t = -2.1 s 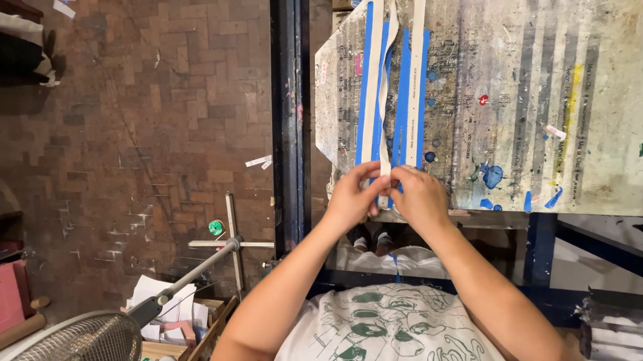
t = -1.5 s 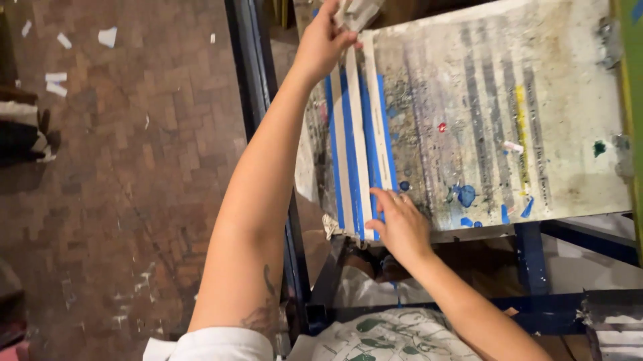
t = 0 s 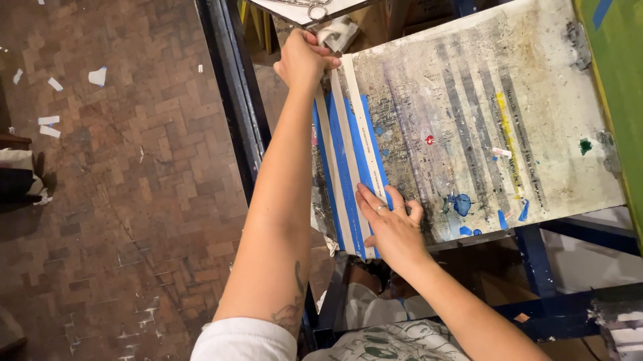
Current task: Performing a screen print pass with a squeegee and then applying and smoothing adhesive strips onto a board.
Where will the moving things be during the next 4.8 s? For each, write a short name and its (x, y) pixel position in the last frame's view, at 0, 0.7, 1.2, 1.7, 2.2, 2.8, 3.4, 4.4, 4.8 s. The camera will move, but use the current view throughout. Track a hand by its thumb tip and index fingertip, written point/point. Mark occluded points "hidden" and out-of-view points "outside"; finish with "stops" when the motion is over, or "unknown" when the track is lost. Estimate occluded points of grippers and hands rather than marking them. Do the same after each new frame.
left hand: (297, 60)/(319, 49) (354, 142)/(334, 62) (352, 141)/(345, 46) (354, 197)/(356, 171) (367, 225)/(353, 163) (379, 153)/(335, 97) (388, 144)/(340, 95) (373, 140)/(324, 103) (344, 147)/(308, 112)
right hand: (378, 240)/(357, 192) (374, 245)/(353, 177) (370, 251)/(350, 160) (389, 289)/(359, 226) (390, 298)/(370, 245) (388, 288)/(368, 244) (388, 287)/(368, 246) (417, 297)/(409, 271) (410, 292)/(412, 256)

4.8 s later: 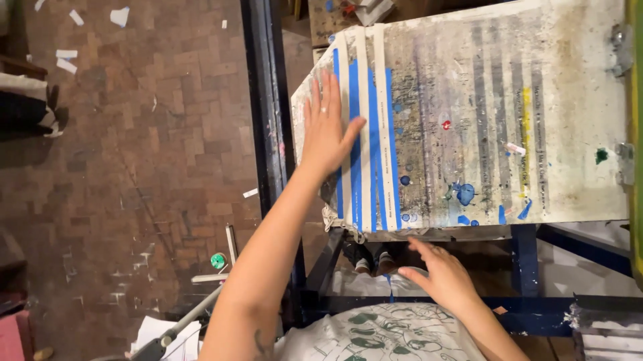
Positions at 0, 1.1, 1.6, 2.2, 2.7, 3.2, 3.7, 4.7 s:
cream fabric strip with printed text: (384, 128) (408, 144) (409, 136) (396, 142) (396, 143) (399, 144) (387, 119) (390, 124)
left hand: (363, 116)/(333, 75) (408, 226)/(428, 231) (418, 230)/(443, 224) (387, 258)/(406, 245) (390, 254)/(405, 249) (401, 276)/(376, 273) (401, 127)/(402, 133) (388, 37)/outside
right hand: (400, 270)/(408, 238) (441, 246)/(432, 245) (453, 239)/(447, 236) (392, 220)/(399, 209) (389, 211)/(397, 202) (394, 218)/(398, 203) (387, 215)/(391, 198) (394, 219)/(389, 170)

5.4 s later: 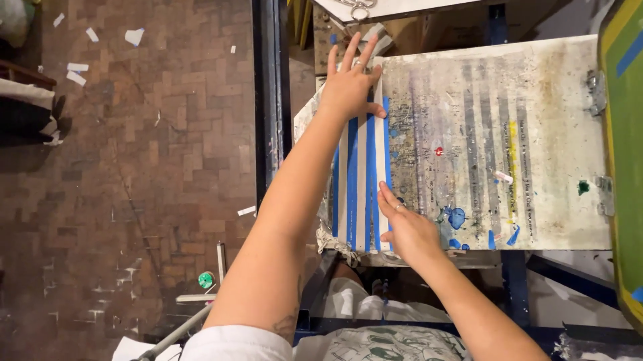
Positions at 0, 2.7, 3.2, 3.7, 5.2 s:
green mesh printing screen frame: (623, 160) (420, 196) (399, 189) stops
ink-stained metal squeegee: (600, 345) (600, 345) (599, 347) (592, 295) (363, 136)
right hand: (397, 237)/(378, 191) (395, 287)/(394, 277) outside (600, 315)/(600, 313) (351, 152)/(373, 126)

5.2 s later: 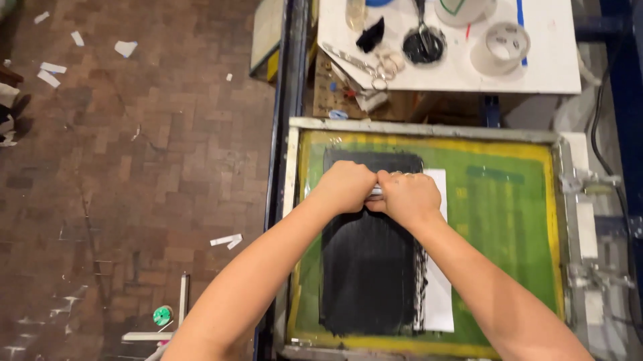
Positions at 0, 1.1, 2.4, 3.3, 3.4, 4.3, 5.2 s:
green mesh printing screen frame: (427, 241) (427, 241) (427, 241) (427, 241) (427, 241) (407, 227) (417, 251)
ink-stained metal squeegee: (375, 193) (375, 315) (376, 270) (375, 189) (370, 178) (364, 185) outside
left hand: (356, 198)/(360, 193) (358, 310)/(358, 308) (360, 273)/(362, 264) outside outside/(334, 351) (311, 348)/(324, 326) (305, 357)/(313, 332)
right hand: (366, 209)/(388, 187) (365, 319)/(386, 300) (372, 279)/(391, 258) (388, 194)/(402, 180) (385, 182)/(391, 167) (372, 190)/(403, 177) (513, 343)/(507, 319)

